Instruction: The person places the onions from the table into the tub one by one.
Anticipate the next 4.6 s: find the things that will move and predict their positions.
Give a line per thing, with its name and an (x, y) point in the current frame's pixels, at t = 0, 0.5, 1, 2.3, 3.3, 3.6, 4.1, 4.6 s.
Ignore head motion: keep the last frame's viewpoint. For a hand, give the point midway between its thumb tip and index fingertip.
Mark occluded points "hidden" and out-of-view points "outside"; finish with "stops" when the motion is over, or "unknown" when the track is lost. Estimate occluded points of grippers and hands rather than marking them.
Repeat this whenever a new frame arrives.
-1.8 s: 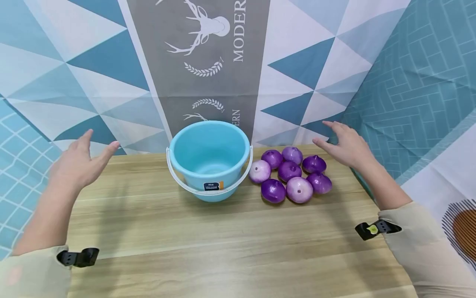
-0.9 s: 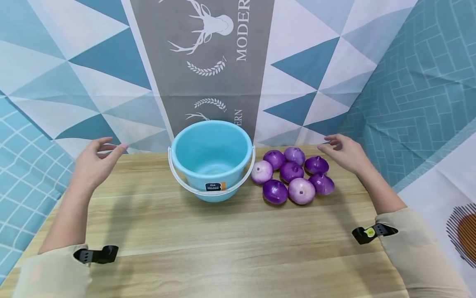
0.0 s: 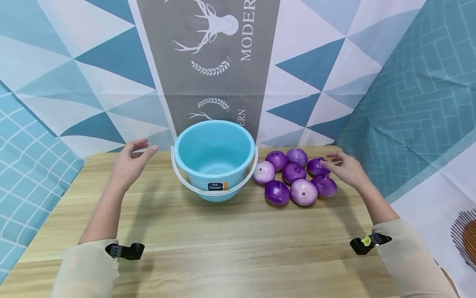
dark purple onion: (324, 186) (324, 186) (324, 186) (324, 185) (328, 176) (329, 173) (328, 169) (327, 164)
left hand: (143, 143) (155, 144) (163, 146) (170, 145) stops
right hand: (322, 159) (322, 165) (323, 173) (320, 182) (324, 175) (325, 171) (324, 166) (322, 160)

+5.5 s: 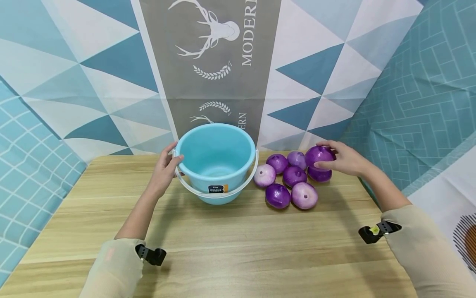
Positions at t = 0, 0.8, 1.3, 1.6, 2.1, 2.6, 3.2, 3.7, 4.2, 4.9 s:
dark purple onion: (320, 157) (311, 152) (303, 146) (299, 144) (294, 143) (287, 142) (277, 143) (271, 141) (265, 140) (254, 139)
right hand: (314, 154) (306, 148) (298, 143) (294, 141) (287, 140) (281, 139) (269, 140) (263, 137) (256, 136) (246, 136)

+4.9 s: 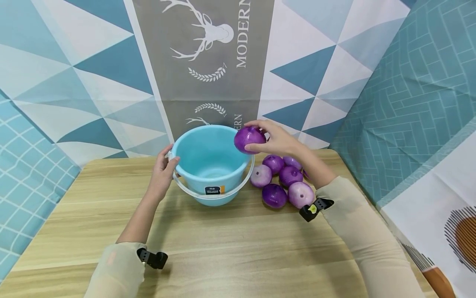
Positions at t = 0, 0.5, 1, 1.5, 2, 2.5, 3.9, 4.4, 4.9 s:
dark purple onion: (250, 140) (244, 141) (241, 142) (235, 144) (229, 145) (224, 148) (211, 152) stops
right hand: (242, 136) (236, 137) (233, 139) (227, 140) (220, 141) (214, 144) (201, 149) stops

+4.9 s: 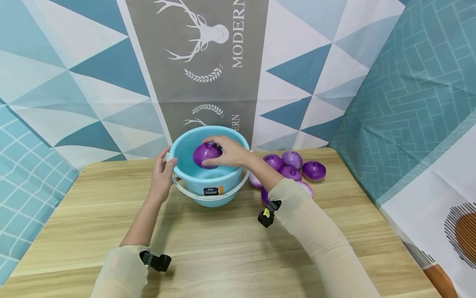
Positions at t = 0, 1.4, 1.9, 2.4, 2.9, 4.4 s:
dark purple onion: (207, 155) (214, 176) stops
right hand: (198, 153) (202, 147) (210, 140) (219, 138) (230, 137) (255, 146)

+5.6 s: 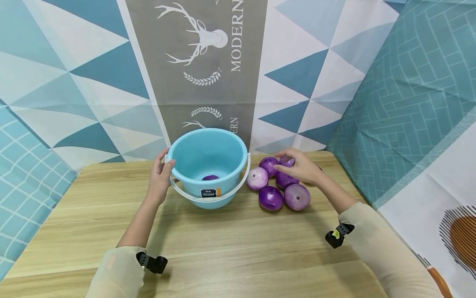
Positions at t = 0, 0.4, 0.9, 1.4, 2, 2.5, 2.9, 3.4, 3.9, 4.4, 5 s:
pale purple onion: (297, 197) (297, 197) (297, 197) (297, 197) (297, 197) (297, 197) (297, 197) (295, 196) (294, 197) (296, 193) (298, 183)
right hand: (271, 162) (277, 168) (282, 176) (286, 183) (288, 188) (289, 191) (289, 193) (288, 194) (287, 196) (290, 193) (291, 181)

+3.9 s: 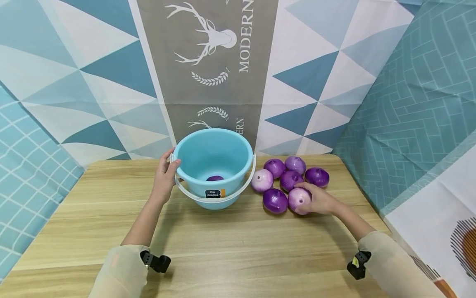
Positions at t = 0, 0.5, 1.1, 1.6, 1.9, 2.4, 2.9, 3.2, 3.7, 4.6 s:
pale purple onion: (300, 200) (303, 196) (305, 187) (303, 178) (301, 176) (297, 173) (296, 170) (294, 168) (289, 164) (281, 160)
right hand: (293, 199) (295, 196) (297, 184) (297, 175) (295, 173) (292, 170) (289, 167) (287, 164) (282, 161) (274, 156)

